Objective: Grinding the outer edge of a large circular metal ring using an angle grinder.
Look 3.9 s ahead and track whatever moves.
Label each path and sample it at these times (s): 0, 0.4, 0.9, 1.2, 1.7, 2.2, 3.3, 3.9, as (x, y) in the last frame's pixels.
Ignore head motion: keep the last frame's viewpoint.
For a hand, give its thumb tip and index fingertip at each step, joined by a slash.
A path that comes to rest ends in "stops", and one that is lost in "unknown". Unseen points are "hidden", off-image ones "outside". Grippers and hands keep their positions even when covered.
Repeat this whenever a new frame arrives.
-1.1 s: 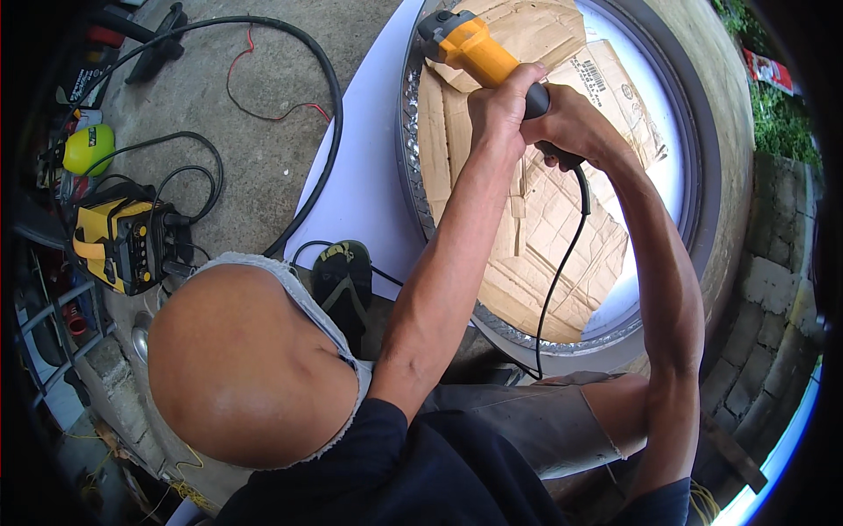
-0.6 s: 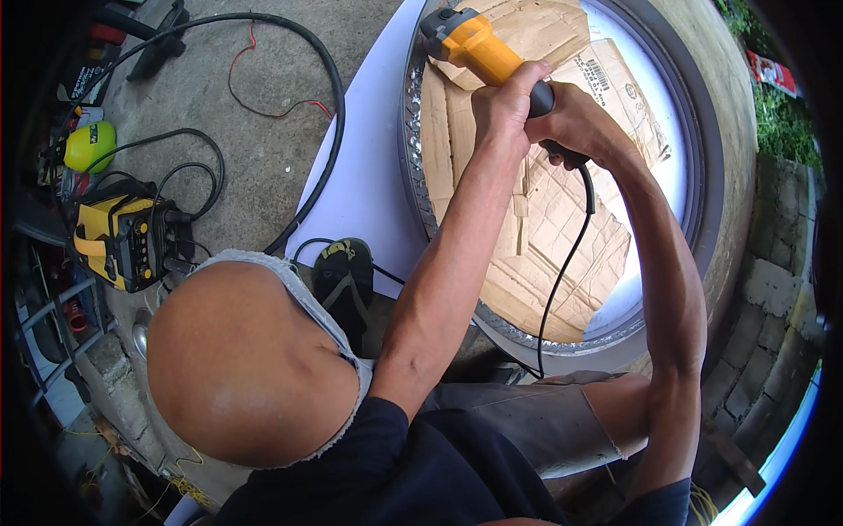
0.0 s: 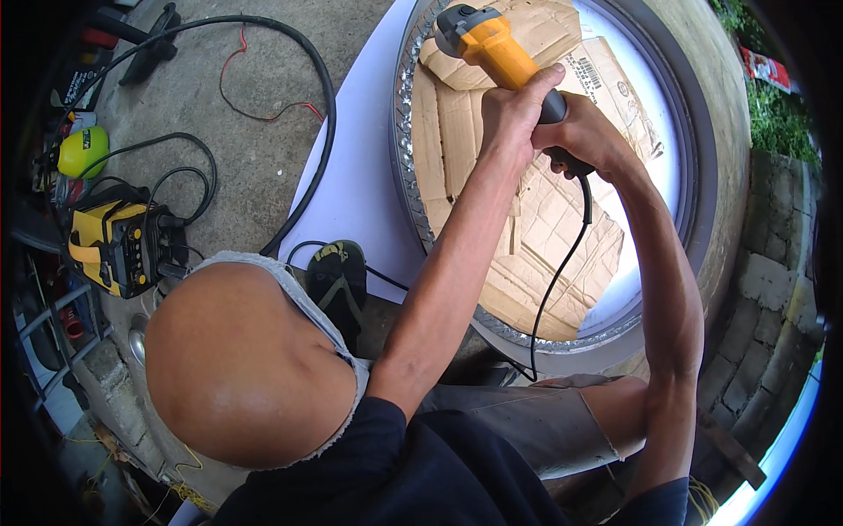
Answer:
orange and black corded angle grinder: (514, 70) (515, 76) (524, 73) (569, 82) (587, 117) (593, 114) (659, 163) (684, 240)
left hand: (559, 71)/(545, 81) (562, 79)/(547, 89) (577, 75)/(560, 85) (622, 107)/(603, 95) (627, 103)/(608, 99) (623, 93)/(592, 81) (694, 199)/(678, 184) (711, 280)/(684, 253)
right hand: (535, 141)/(540, 137) (538, 150)/(542, 140) (544, 155)/(553, 131) (581, 174)/(587, 130) (655, 186)/(641, 181) (610, 260)/(641, 254) (622, 271)/(669, 202) (649, 276)/(683, 254)

